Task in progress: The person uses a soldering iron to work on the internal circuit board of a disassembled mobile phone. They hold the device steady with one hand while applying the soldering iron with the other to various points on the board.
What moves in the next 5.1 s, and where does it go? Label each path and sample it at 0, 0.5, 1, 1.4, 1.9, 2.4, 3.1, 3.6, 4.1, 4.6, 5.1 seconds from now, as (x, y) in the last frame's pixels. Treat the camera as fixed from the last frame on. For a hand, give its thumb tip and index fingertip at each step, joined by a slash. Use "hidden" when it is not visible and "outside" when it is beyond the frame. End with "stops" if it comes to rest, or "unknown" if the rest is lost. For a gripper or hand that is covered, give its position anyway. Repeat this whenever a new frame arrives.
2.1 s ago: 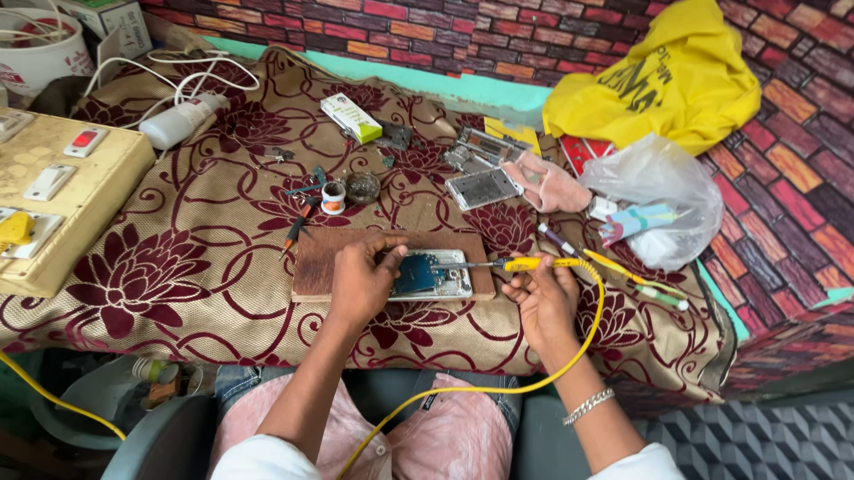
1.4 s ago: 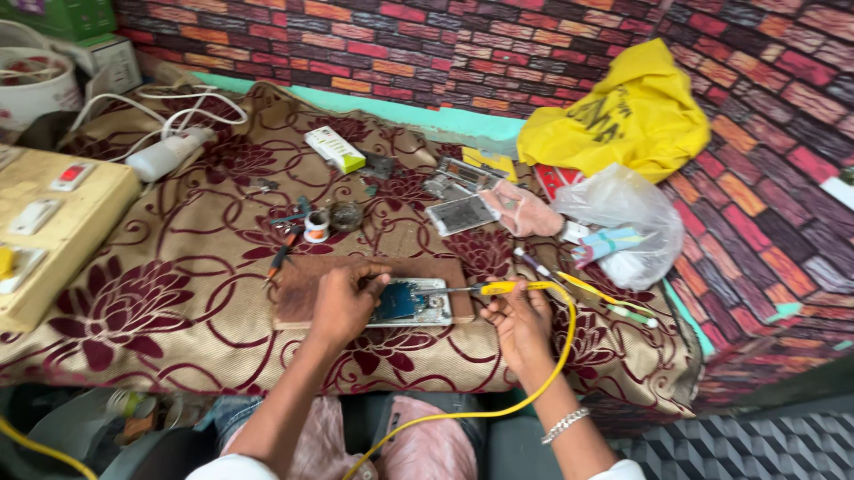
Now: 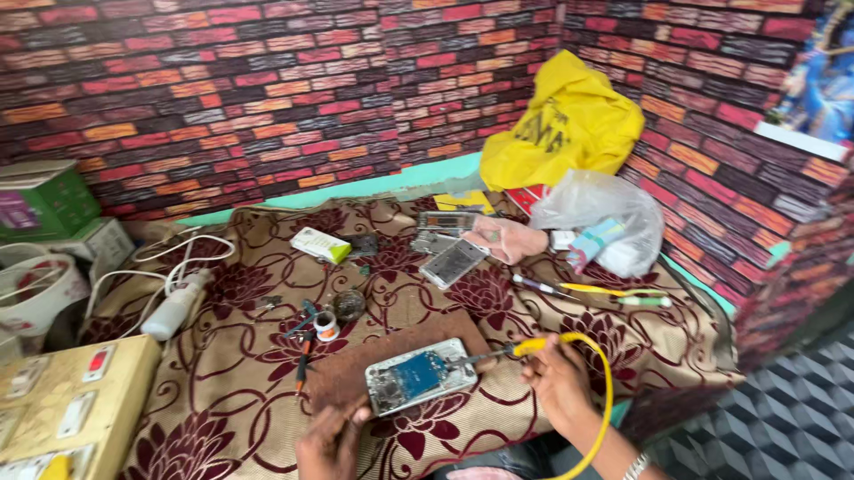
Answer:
left hand: (366, 413)/(363, 395) (371, 428)/(373, 406) (377, 423)/(375, 402) (372, 411)/(366, 402) (375, 419)/(372, 404) stops
right hand: (551, 337)/(537, 339) (572, 343)/(552, 344) (563, 340)/(540, 349) (561, 335)/(534, 343) (559, 324)/(545, 326) (553, 322)/(539, 322) (554, 320)/(543, 320) stops

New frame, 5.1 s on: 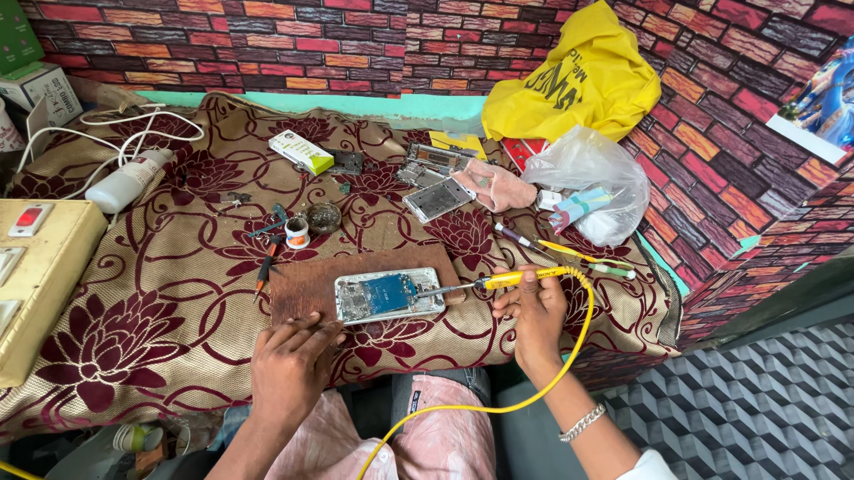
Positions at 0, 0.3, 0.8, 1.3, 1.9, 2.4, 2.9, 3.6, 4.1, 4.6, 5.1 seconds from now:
yellow corded soldering iron: (498, 280) (498, 282) (494, 285) (478, 294) stops
right hand: (528, 270)/(519, 270) (527, 273)/(518, 271) (519, 280)/(517, 275) (493, 299)/(498, 286) (502, 295)/(503, 282) (501, 296)/(503, 284) (508, 291)/(509, 280) (502, 293)/(506, 279) stops

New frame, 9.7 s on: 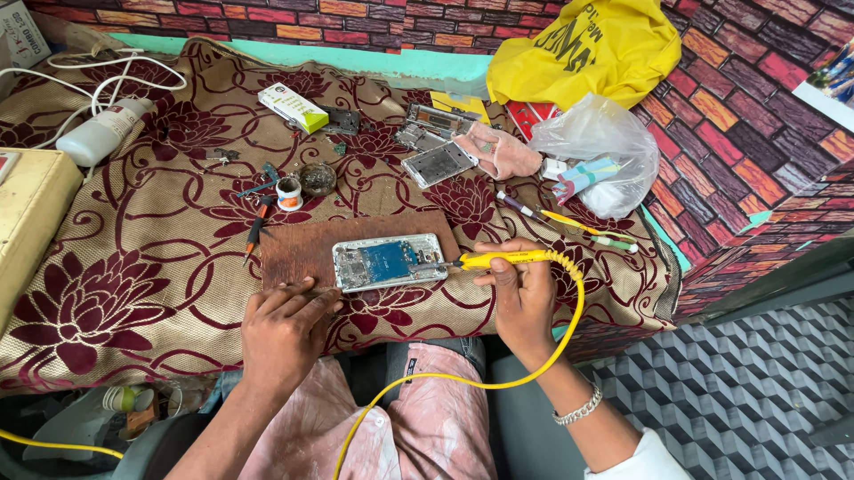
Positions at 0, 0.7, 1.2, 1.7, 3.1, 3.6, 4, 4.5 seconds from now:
yellow corded soldering iron: (480, 261) (480, 261) (481, 262) (481, 262) (484, 258) (506, 246) (503, 249) (497, 251)
right hand: (498, 259)/(502, 245) (497, 263)/(501, 247) (497, 262)/(503, 246) (498, 261)/(503, 246) (505, 254)/(508, 245) (539, 231)/(529, 239) (535, 234)/(522, 247) (528, 235)/(518, 242)

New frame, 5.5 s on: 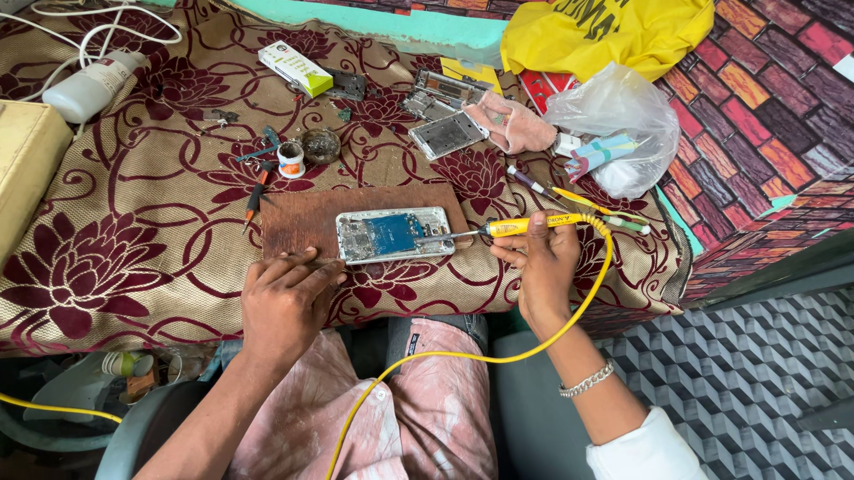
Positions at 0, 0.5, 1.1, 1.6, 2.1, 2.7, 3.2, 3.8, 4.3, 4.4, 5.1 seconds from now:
right hand: (539, 213)/(532, 218) (533, 213)/(530, 217) (505, 223)/(513, 217) (503, 227)/(513, 215) (509, 222)/(519, 217) (514, 221)/(524, 216) stops

